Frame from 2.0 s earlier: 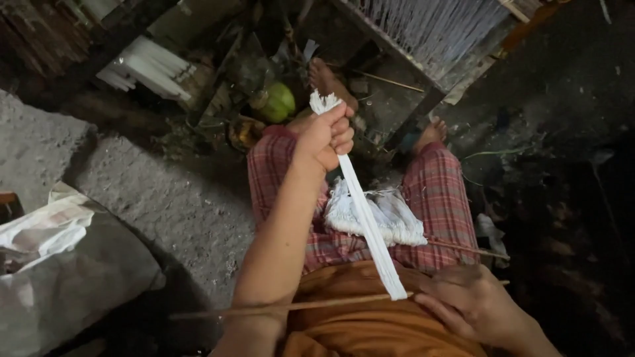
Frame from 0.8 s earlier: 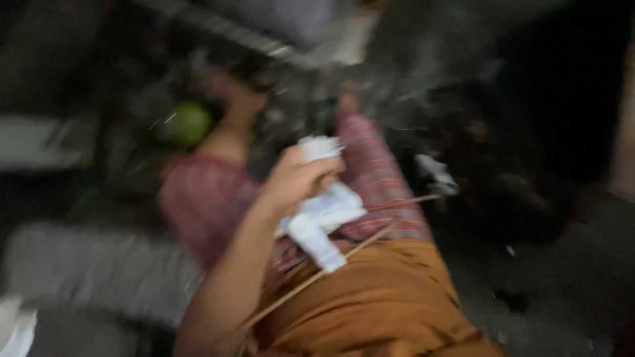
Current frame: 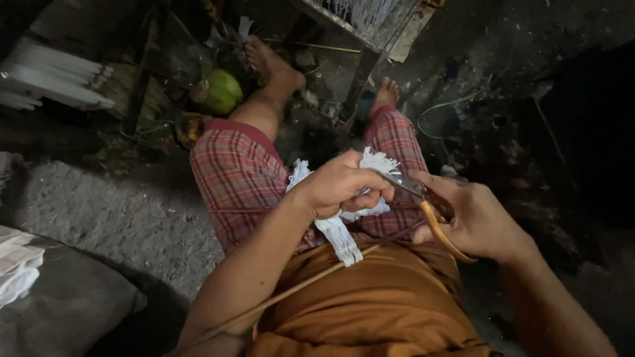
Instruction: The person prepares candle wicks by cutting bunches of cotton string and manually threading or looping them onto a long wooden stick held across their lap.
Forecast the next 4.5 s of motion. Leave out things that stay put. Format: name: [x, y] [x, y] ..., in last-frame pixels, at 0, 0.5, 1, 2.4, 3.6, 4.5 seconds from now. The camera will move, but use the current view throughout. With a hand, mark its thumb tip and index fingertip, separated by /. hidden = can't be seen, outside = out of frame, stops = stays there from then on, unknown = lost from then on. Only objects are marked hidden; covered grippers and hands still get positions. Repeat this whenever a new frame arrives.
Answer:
long wooden stick: [288, 293] [283, 293] [284, 292] [300, 284] [292, 289] [292, 290]
orange-handled scissors: [425, 202] [426, 196] [421, 199] [419, 199] [414, 196] [413, 195]
left hand: [388, 183]/[385, 200] [390, 190]/[385, 204] [386, 184]/[384, 203] [387, 161]/[377, 179] [378, 165]/[362, 183] [378, 164]/[373, 182]
right hand: [413, 241]/[411, 172] [410, 236]/[414, 173] [408, 244]/[410, 167] [398, 239]/[413, 177] [392, 238]/[403, 172] [388, 237]/[403, 163]

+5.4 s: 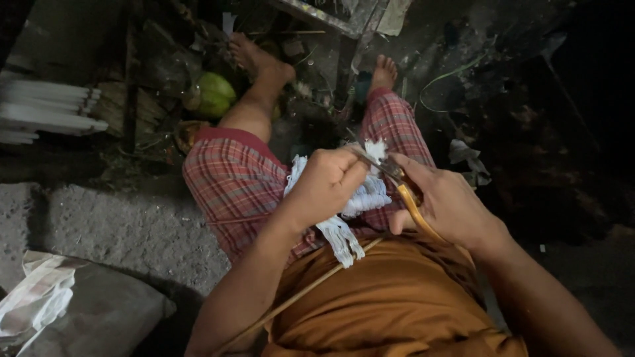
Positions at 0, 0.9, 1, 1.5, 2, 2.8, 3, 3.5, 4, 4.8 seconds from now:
left hand: [363, 159]/[356, 183] [369, 168]/[358, 187] [374, 167]/[358, 192] [372, 168]/[355, 191] [364, 161]/[372, 169] [370, 159]/[369, 177] [366, 164]/[371, 175] [371, 165]/[375, 178] [371, 166]/[370, 181] [369, 170]/[365, 184]
right hand: [385, 236]/[393, 153] [393, 244]/[394, 162] [392, 240]/[392, 163] [388, 237]/[391, 162] [391, 239]/[396, 159] [386, 226]/[391, 172] [387, 243]/[395, 162] [386, 243]/[393, 162] stops

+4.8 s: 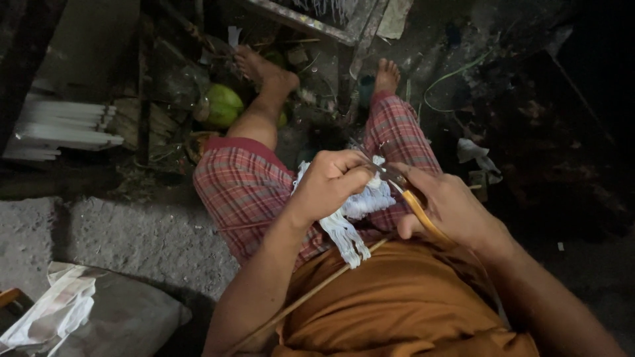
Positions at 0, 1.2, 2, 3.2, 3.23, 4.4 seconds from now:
long wooden stick: [298, 302] [388, 255] [341, 149] [346, 85] [340, 94] [277, 161]
small bunch of white cotton strings: [333, 220] [405, 206] [400, 159] [352, 66] [349, 80] [323, 139]
left hand: [369, 173]/[365, 186] [473, 156]/[436, 167] [152, 143]/[151, 114] [314, 167]/[319, 157] [304, 170]/[307, 161] [305, 149]/[293, 159]
right hand: [392, 242]/[391, 164] outside [484, 177]/[477, 170] [451, 25]/[427, 32] [485, 10]/[453, 6] [338, 135]/[336, 131]

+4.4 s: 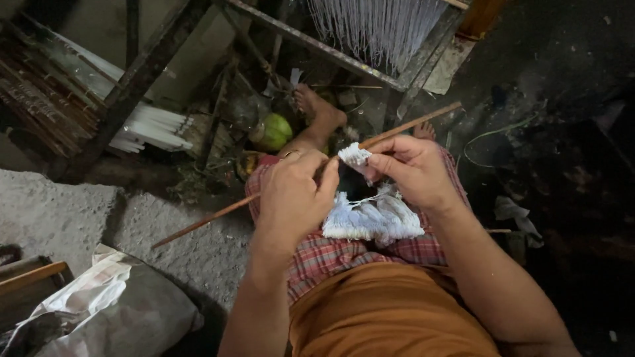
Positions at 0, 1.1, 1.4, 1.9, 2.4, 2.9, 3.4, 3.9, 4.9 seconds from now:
long wooden stick: [316, 171] [320, 174] [316, 175] [316, 176] [315, 178] [315, 178] [315, 179] [307, 182] [304, 179]
small bunch of white cotton strings: [356, 159] [349, 173] [350, 172] [347, 173] [344, 169] [346, 174] [347, 172] [340, 177] [336, 181]
left hand: [341, 162]/[330, 171] [348, 158]/[326, 184] [343, 159]/[326, 183] [344, 160]/[327, 182] [345, 160]/[325, 184] [344, 161]/[324, 184] [342, 161]/[324, 187] [337, 162]/[320, 187] [333, 165]/[332, 165]
right hand: [369, 158]/[368, 155] [361, 162]/[367, 164] [364, 157]/[363, 161] [353, 169]/[356, 161] [351, 175]/[358, 163] [371, 151]/[368, 160] [358, 173]/[360, 171] [374, 158]/[371, 157] [406, 133]/[400, 142]

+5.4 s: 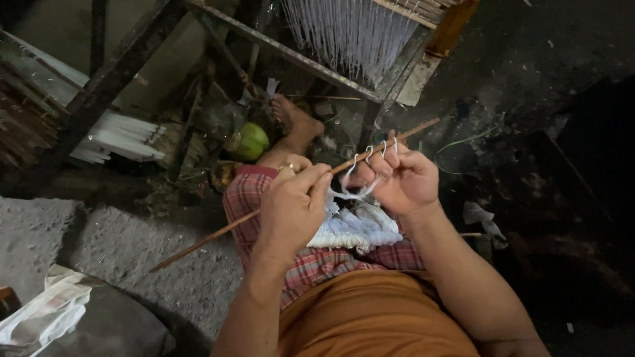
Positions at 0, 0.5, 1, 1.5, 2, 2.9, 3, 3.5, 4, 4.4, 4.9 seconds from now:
long wooden stick: [303, 186] [289, 175] [264, 118] [296, 92] [299, 113] [320, 150] [317, 146] [327, 128] [399, 132] [414, 138] [406, 142]
small bunch of white cotton strings: [333, 194] [321, 179] [306, 164] [350, 127] [342, 150] [361, 181] [358, 177] [374, 158] [381, 171] [376, 166] [372, 177]
left hand: [331, 176]/[333, 168] [317, 167]/[308, 166] [279, 106]/[285, 102] [337, 61]/[333, 66] [320, 99]/[318, 100] [364, 130]/[361, 128] [362, 123]/[357, 125] [372, 100]/[368, 102] [393, 144]/[365, 139] [384, 148]/[355, 168] [383, 158]/[345, 175]
right hand: [405, 158]/[399, 166] [404, 153]/[400, 158] [411, 160]/[410, 168] [421, 152]/[418, 143] [444, 139]/[452, 134] [405, 133]/[413, 122] [398, 141]/[398, 137] [395, 195]/[398, 193] [462, 101]/[458, 119] [388, 158]/[388, 154] [395, 149]/[391, 154]

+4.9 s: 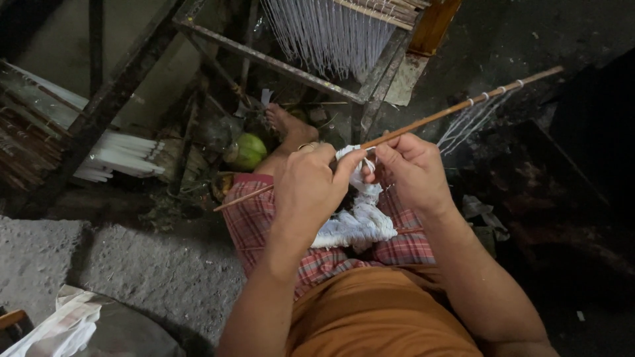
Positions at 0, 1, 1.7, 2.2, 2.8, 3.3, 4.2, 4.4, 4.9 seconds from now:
long wooden stick: [385, 138] [376, 139] [371, 140] [372, 140] [370, 141] [370, 142] [359, 147] [357, 147] [371, 148]
small bunch of white cotton strings: [357, 174] [350, 165] [349, 173] [348, 174] [347, 174] [350, 173] [346, 176] [334, 170] [346, 177]
left hand: [364, 155]/[331, 173] [356, 154]/[327, 174] [348, 155]/[325, 173] [344, 152]/[328, 174] [341, 152]/[325, 174] [350, 155]/[324, 173] [351, 157]/[312, 179] [351, 158]/[311, 182] [360, 158]/[321, 183]
right hand: [377, 146]/[374, 150] [367, 149]/[362, 158] [368, 152]/[368, 158] [353, 164]/[352, 160] [358, 158]/[355, 161] [369, 144]/[368, 154] [395, 136]/[389, 145] [399, 135]/[394, 145] [411, 154]/[400, 162]

